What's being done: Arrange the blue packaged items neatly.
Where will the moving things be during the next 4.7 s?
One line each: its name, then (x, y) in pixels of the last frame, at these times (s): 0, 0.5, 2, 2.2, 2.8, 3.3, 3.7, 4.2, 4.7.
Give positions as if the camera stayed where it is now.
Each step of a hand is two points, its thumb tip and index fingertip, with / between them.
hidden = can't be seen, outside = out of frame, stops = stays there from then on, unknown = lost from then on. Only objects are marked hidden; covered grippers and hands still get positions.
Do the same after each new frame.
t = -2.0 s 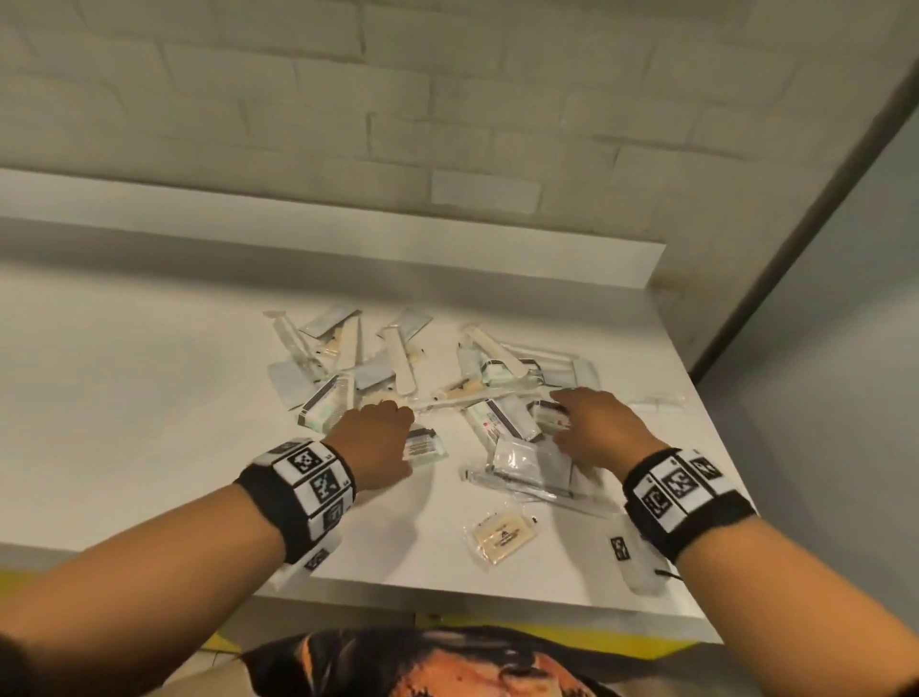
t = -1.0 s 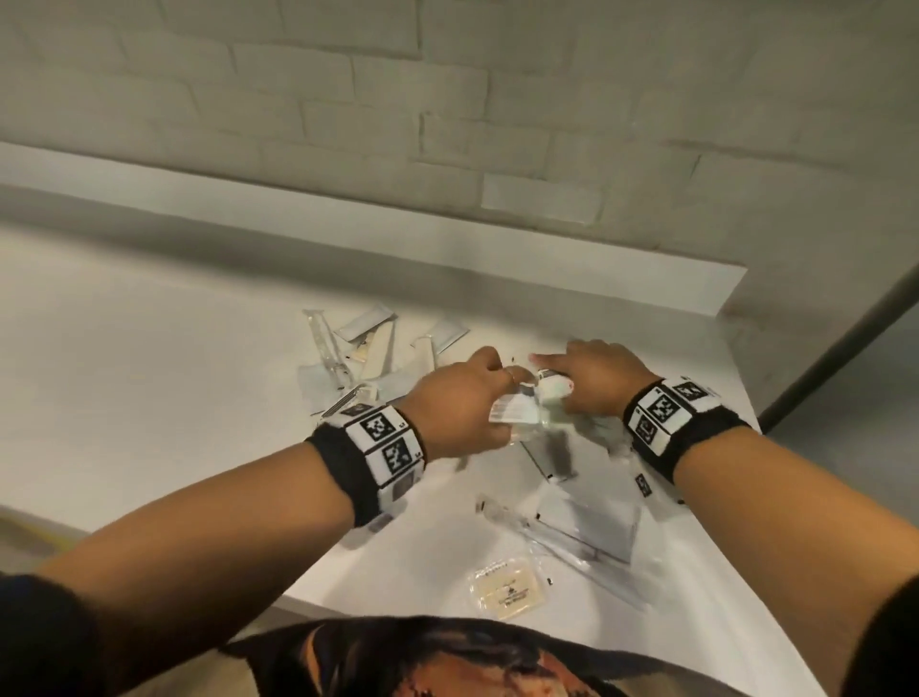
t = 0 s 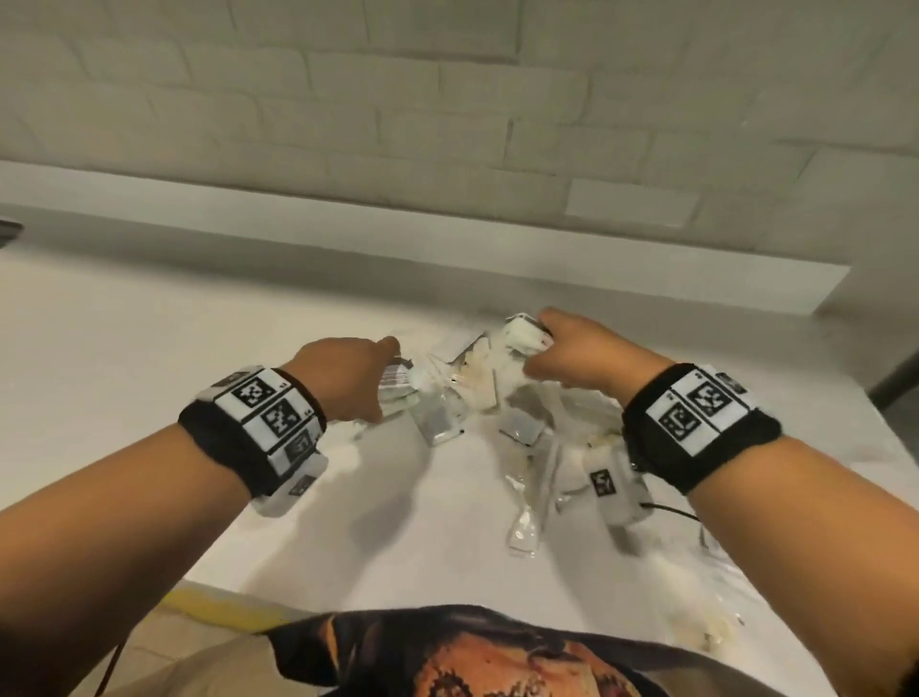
teal mini wipes pack: (395, 379) (331, 384) (335, 407) (337, 413) (366, 399) (359, 410) stops
teal mini wipes pack: hidden (366, 402) (379, 447) (381, 455) (326, 431) stops
teal mini wipes pack: (526, 335) (411, 377) (319, 368) (319, 368) (319, 368) (358, 400) (352, 396) (345, 367) (368, 380)
left hand: (379, 405)/(391, 354) (332, 425)/(348, 374) (342, 388)/(362, 389) (339, 397)/(346, 396) (352, 386)/(363, 369) (369, 397)/(376, 397) (369, 397)/(374, 397) (371, 380)/(380, 362) (401, 388)/(425, 373)
right hand: (527, 368)/(529, 343) (457, 415)/(467, 384) (388, 478)/(404, 424) (388, 477)/(394, 449) (436, 383)/(437, 361) (466, 407)/(464, 418) (424, 449)/(439, 406) (425, 344)/(414, 340) (510, 405)/(517, 353)

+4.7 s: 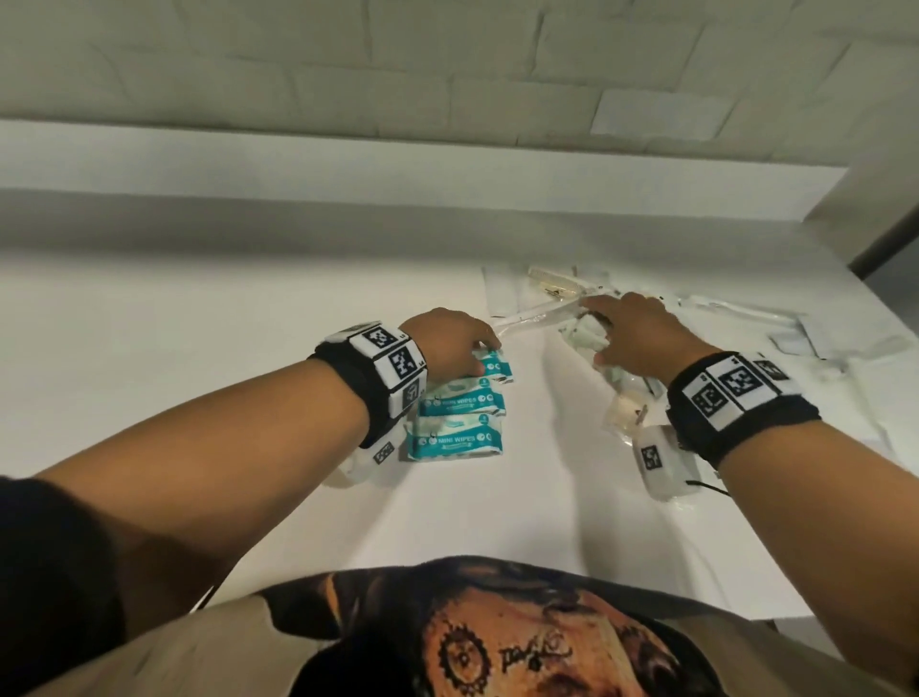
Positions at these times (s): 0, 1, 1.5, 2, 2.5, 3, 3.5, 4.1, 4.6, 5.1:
teal mini wipes pack: (462, 400) (462, 400) (462, 400) (462, 400) (462, 400) (493, 410) (454, 334) (429, 249) (410, 248) (409, 248)
teal mini wipes pack: (455, 438) (455, 438) (455, 438) (455, 438) (455, 438) (484, 445) (448, 360) (424, 269) (405, 273) (406, 271)
teal mini wipes pack: (490, 368) (456, 372) (459, 372) (461, 373) (461, 373) (440, 372) (413, 305) (410, 264) (408, 235) (406, 232)
teal mini wipes pack: (586, 338) (456, 341) (462, 341) (464, 341) (462, 344) (446, 346) (421, 292) (406, 224) stops
teal mini wipes pack: hidden hidden (559, 369) (541, 361) (451, 318) (439, 320) (416, 270) (408, 204) stops
left hand: (486, 364)/(500, 341) (432, 377)/(439, 342) (438, 374)/(440, 341) (437, 372)/(442, 341) (436, 372)/(442, 339) (494, 478)/(491, 372) (451, 377)/(452, 301) (427, 291)/(435, 224) (374, 143)/(408, 194) (353, 172)/(390, 214)
right hand: (597, 359)/(587, 300) (514, 292)/(493, 293) (564, 357)/(568, 361) (544, 376)/(543, 347) (473, 320)/(446, 297) (481, 324)/(446, 313) (442, 280)/(429, 273) (443, 212)/(423, 210) (445, 176)/(434, 189) (453, 193)/(447, 204)

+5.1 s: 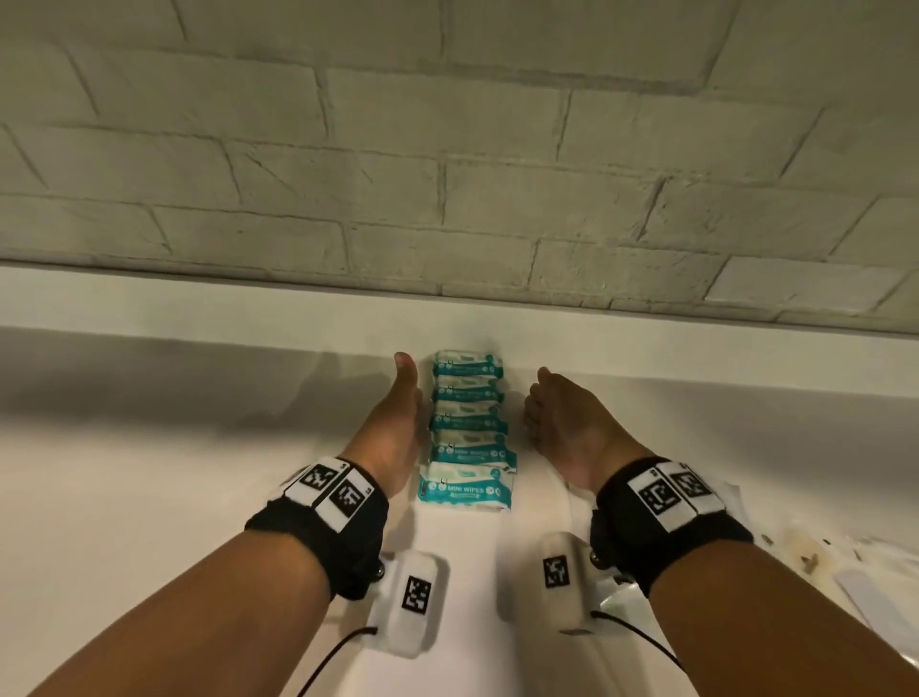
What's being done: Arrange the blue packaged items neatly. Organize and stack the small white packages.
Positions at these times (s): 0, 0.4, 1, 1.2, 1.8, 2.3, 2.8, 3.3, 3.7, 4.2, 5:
teal mini wipes pack: (467, 487) (466, 491) (460, 487) (472, 483) (487, 502) stops
stack of small white sachets: hidden hidden hidden hidden hidden (635, 595) (664, 638) (777, 637) outside outside outside
left hand: (410, 355)/(449, 397) (406, 378)/(478, 408) (413, 391)/(482, 417) (470, 514)/(485, 442) (522, 513)/(528, 447) outside/(643, 672) (648, 663)/(622, 607) (748, 638)/(740, 641) outside outside outside
right hand: (531, 373)/(523, 389) (511, 410)/(478, 424) (487, 495)/(491, 433) (481, 496)/(469, 424) (678, 491)/(642, 440) outside/(864, 633) (778, 678)/(751, 584) outside outside outside outside

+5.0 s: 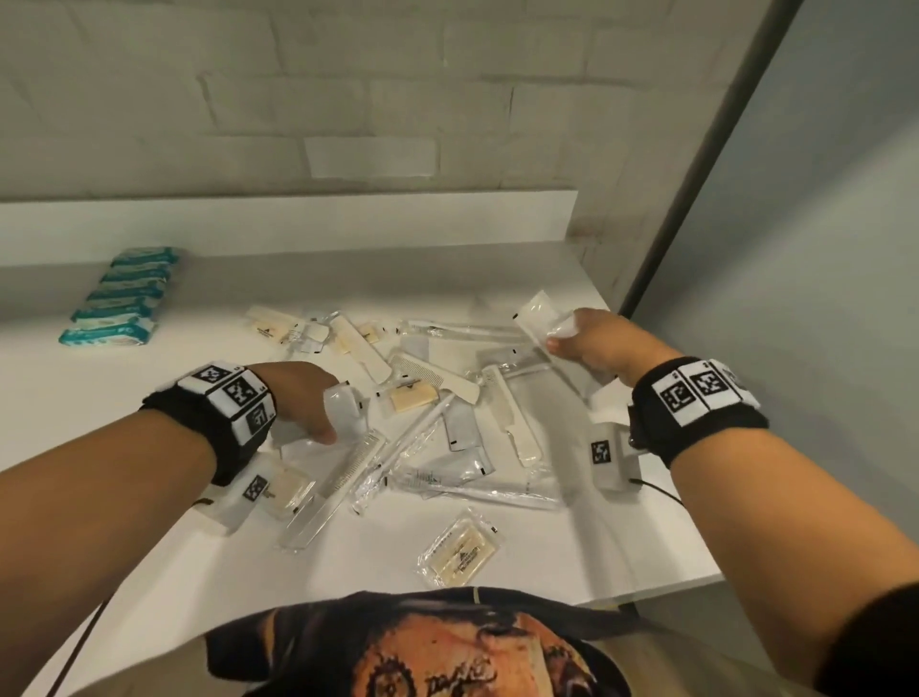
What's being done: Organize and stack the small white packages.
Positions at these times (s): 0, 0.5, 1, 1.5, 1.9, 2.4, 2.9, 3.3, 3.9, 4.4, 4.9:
stack of small white sachets: (345, 411) (375, 396) (307, 354) (280, 340) (315, 302) (334, 323) (262, 280) (126, 325) outside outside outside
bunch of small white sachets: (547, 323) (444, 341) (377, 382) (391, 379) (388, 379) (388, 368) (318, 292) (154, 336) (82, 324) (121, 304) (20, 310)
left hand: (334, 442)/(336, 412) (367, 397)/(355, 411) (307, 363)/(304, 345) (279, 347)/(279, 332) (331, 315)/(311, 307) (353, 329)/(333, 329) (268, 246)/(306, 256) (135, 279)/(151, 254) (34, 376)/(58, 342) (28, 323)/(69, 321) outside/(60, 313)
right hand: (546, 345)/(553, 340) (453, 357)/(462, 350) (392, 393)/(371, 355) (400, 384)/(384, 344) (398, 381)/(382, 345) (401, 371)/(400, 355) (304, 280)/(315, 278) (162, 360)/(196, 331) (133, 306)/(34, 289) (96, 312)/(94, 286) (54, 327)/outside

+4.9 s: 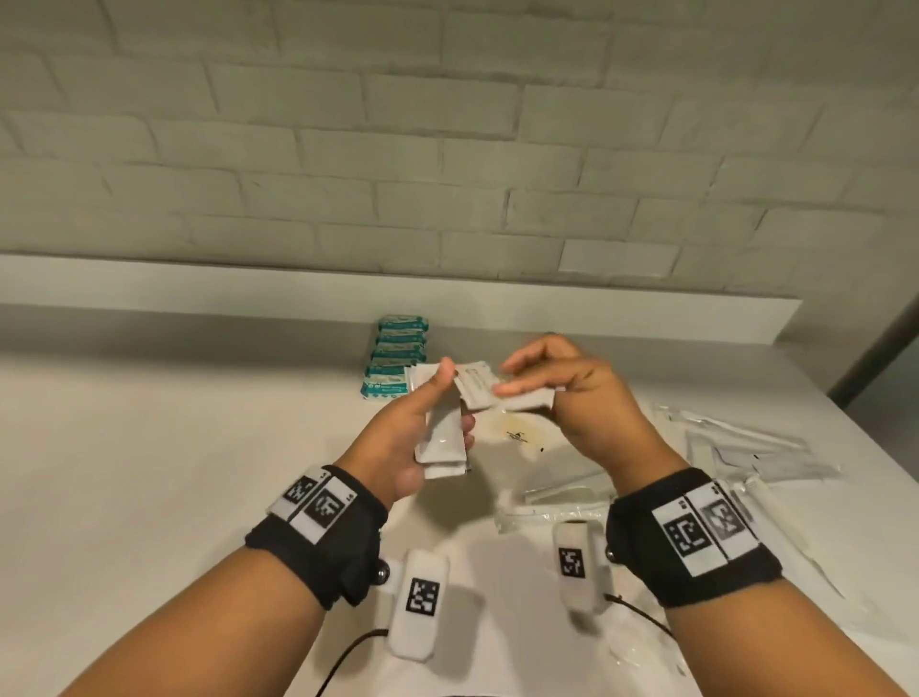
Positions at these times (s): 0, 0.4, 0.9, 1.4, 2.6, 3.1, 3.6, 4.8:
stack of small white sachets: (439, 420) (417, 390) (432, 402) (461, 410) (417, 386) (430, 395) (438, 404) (427, 397)
bunch of small white sachets: (503, 388) (546, 398) (540, 368) (522, 377) (544, 399) (536, 402) (518, 403) (522, 438)
left hand: (457, 363)/(482, 386) (450, 376)/(449, 360) (470, 379)/(467, 378) (494, 387)/(497, 379) (451, 376)/(445, 363) (463, 389)/(457, 374) (480, 389)/(480, 379) (458, 378)/(448, 355)
right hand: (505, 402)/(500, 385) (531, 398)/(526, 383) (529, 368)/(530, 351) (512, 373)/(536, 349) (532, 396)/(528, 376) (522, 397)/(524, 376) (500, 392)/(505, 368) (512, 464)/(505, 443)

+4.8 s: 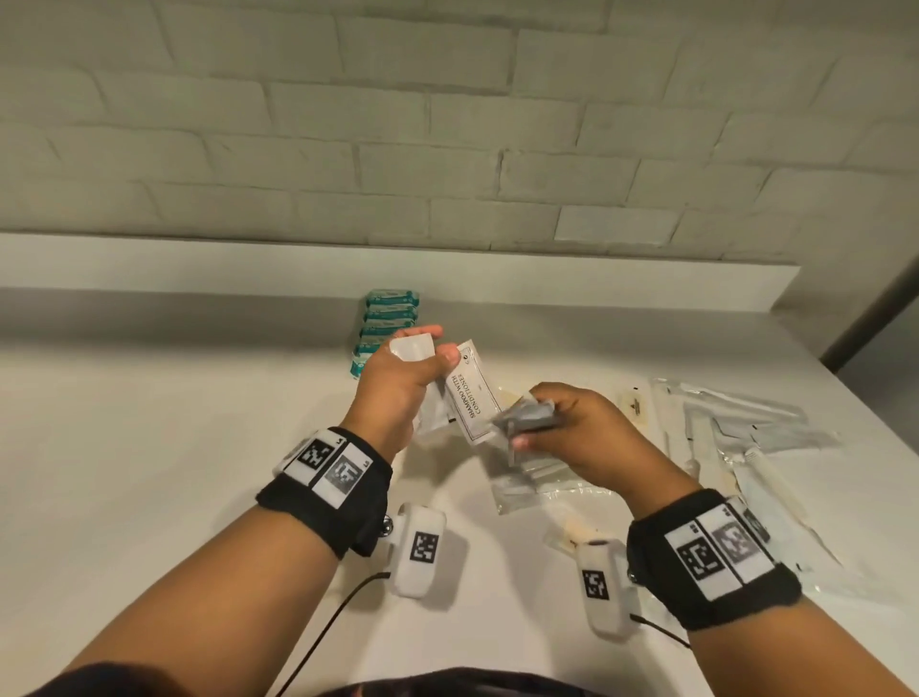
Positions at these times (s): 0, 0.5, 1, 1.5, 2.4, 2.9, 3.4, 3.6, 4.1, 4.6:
stack of small white sachets: (422, 378) (442, 384) (463, 431) (475, 392) (487, 393) (507, 382) (521, 390) (493, 391) (468, 393) (486, 400)
bunch of small white sachets: (524, 418) (514, 414) (557, 379) (561, 400) (549, 385) (565, 376) (521, 390) (493, 391) (468, 393) (486, 400)
left hand: (454, 357)/(443, 333) (461, 351)/(458, 331) (459, 350)/(501, 386) (464, 382)/(459, 358) (505, 358)/(510, 364) (505, 372)/(505, 375) (494, 310)/(507, 324) (514, 356)/(534, 367) (495, 373)/(505, 379) (506, 363)/(525, 375)
right hand: (514, 446)/(506, 424) (503, 403)/(491, 394) (552, 355)/(547, 347) (547, 384)/(547, 380) (527, 376)/(527, 352) (545, 369)/(549, 340) (505, 381)/(515, 347) (485, 375)/(494, 335) (471, 398)/(526, 329) (471, 471)/(493, 293)

